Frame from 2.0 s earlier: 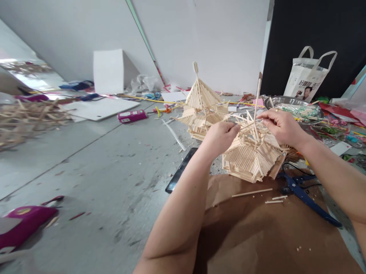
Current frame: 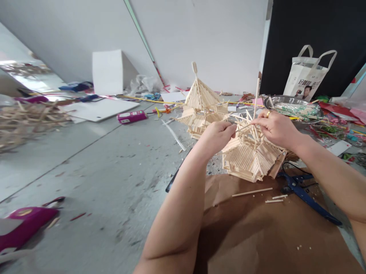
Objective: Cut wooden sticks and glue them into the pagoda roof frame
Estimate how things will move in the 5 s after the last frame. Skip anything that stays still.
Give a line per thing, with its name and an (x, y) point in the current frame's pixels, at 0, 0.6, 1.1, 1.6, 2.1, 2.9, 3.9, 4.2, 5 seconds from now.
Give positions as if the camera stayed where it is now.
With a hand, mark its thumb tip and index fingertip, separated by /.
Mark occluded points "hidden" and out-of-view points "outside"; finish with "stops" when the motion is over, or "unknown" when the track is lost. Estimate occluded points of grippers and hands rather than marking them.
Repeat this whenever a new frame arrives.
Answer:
unfinished wooden stick pagoda: (253, 152) (253, 152) (253, 152) (253, 152) (253, 152) (253, 152) (274, 153) (272, 152) (268, 153)
left hand: (164, 131)/(160, 144) (166, 132)/(157, 144) (167, 132)/(158, 143) (167, 133)/(158, 143) (167, 133)/(159, 143) (153, 126)/(152, 133) (158, 170)/(161, 165) (161, 172)/(166, 168) (163, 173)/(168, 170)
right hand: (189, 130)/(177, 129) (190, 130)/(177, 128) (189, 130)/(177, 130) (189, 129)/(177, 129) (193, 126)/(184, 124) (214, 140)/(212, 142) (201, 170)/(198, 162) (200, 171)/(197, 160) (208, 163)/(205, 156)

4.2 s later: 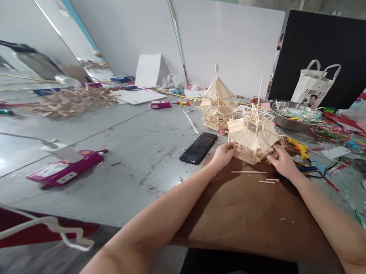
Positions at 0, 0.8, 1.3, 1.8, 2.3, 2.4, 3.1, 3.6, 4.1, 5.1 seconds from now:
left hand: (162, 156)/(166, 154) (163, 156)/(168, 155) (152, 141)/(156, 141) (163, 126)/(163, 119) unknown
right hand: (195, 159)/(194, 150) (204, 153)/(202, 148) (196, 138)/(195, 138) (188, 138)/(187, 140) (183, 140)/(181, 138) (181, 141)/(179, 137) (176, 165)/(175, 166) (194, 172)/(197, 176) (193, 159)/(194, 163) (181, 183)/(182, 183)

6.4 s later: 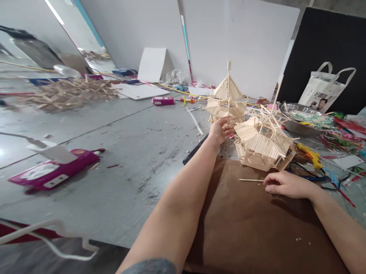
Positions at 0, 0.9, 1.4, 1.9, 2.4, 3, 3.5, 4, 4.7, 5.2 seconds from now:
finished wooden pagoda with pointed roof: (228, 103) (229, 105) (229, 105) (229, 105) (229, 105) (228, 106) (229, 103) (222, 103) (217, 107) (222, 108)
left hand: (155, 126)/(155, 124) (155, 127)/(156, 126) (159, 128)/(160, 130) (165, 130)/(163, 131) (162, 129)/(162, 132) (164, 130)/(162, 129) (156, 122)/(156, 120) (151, 109)/(153, 109) (139, 108)/(140, 109) (142, 115)/(141, 115)
right hand: (193, 193)/(192, 192) (194, 189)/(194, 192) (192, 189)/(195, 193) (193, 187)/(192, 188) (192, 183)/(197, 188) (191, 185)/(193, 187) (191, 186)/(192, 188) (190, 188)/(192, 191) (189, 191)/(190, 193) (189, 192)/(189, 194)

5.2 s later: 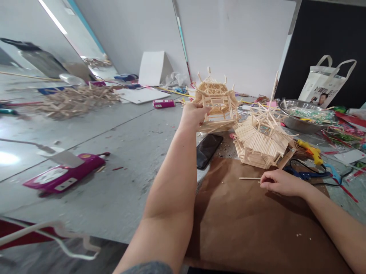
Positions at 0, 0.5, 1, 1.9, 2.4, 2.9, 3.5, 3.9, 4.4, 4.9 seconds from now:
finished wooden pagoda with pointed roof: (217, 104) (217, 106) (217, 106) (219, 106) (217, 106) (219, 105) (220, 101) (220, 100) (217, 101) (201, 106)
left hand: (139, 115)/(138, 115) (141, 118)/(143, 116) (141, 118)/(141, 117) (135, 115)/(137, 117) (136, 115)/(138, 115) (137, 114)/(137, 113) (143, 117)/(144, 116) (144, 118)/(143, 115) (140, 116)/(140, 114) (122, 113)/(126, 114)
right hand: (189, 189)/(189, 191) (188, 190)/(188, 191) (188, 191)/(188, 192) (188, 191)/(187, 192) (187, 191)/(188, 192) (187, 191)/(188, 192) (188, 187)/(185, 184) (188, 184)/(190, 186) (188, 181)/(189, 184) (188, 181)/(188, 184)

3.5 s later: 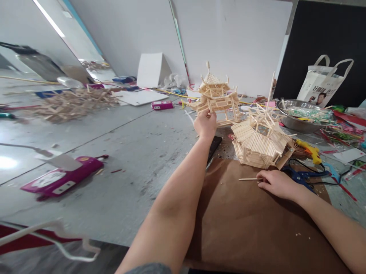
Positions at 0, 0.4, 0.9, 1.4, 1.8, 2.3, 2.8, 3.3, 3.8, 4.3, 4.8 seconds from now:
finished wooden pagoda with pointed roof: (217, 101) (216, 100) (214, 101) (198, 106) (198, 105) (208, 100) (224, 105) (224, 102) stops
long wooden stick: (254, 179) (256, 183) (256, 179) (253, 176) (254, 178) (256, 182) (255, 182) (290, 140) (277, 119) (270, 124) (271, 126)
left hand: (141, 118)/(142, 116) (143, 119)/(142, 116) (138, 116)/(138, 115) (120, 114)/(125, 115) (121, 113)/(126, 117) (138, 120)/(138, 119) (149, 129)/(149, 131) (143, 133)/(144, 132) (169, 115)/(173, 114) (177, 127)/(182, 120) (178, 129)/(183, 119)
right hand: (187, 187)/(185, 184) (187, 184)/(189, 186) (188, 181)/(189, 184) (188, 181)/(188, 184) (188, 183)/(188, 185) (187, 183)/(188, 186) (186, 184)/(184, 186) (217, 153)/(210, 147) (214, 136)/(213, 134) (210, 136)/(205, 132) (208, 136)/(207, 135)

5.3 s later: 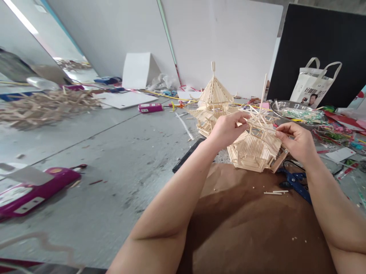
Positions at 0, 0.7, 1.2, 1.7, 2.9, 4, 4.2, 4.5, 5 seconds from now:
long wooden stick: (263, 128) (264, 125) (263, 125) (263, 126) (265, 127) (261, 186) stops
short wooden stick: (280, 191) (280, 191) (280, 191) (280, 191) (280, 191) hidden hidden (272, 184) (254, 120)
left hand: (174, 130)/(177, 123) (173, 130)/(177, 126) (175, 131)/(178, 126) (174, 129)/(178, 127) (181, 131)/(183, 124) (171, 120)/(173, 116) (169, 122)/(172, 120) (164, 123)/(170, 119) (168, 128)/(174, 126)
right hand: (203, 138)/(203, 137) (202, 137)/(197, 135) (201, 137)/(197, 136) (201, 135)/(198, 135) (199, 136)/(195, 134) (198, 190)/(199, 192) (201, 196)/(202, 198) (198, 182)/(199, 185) (186, 125)/(184, 127)

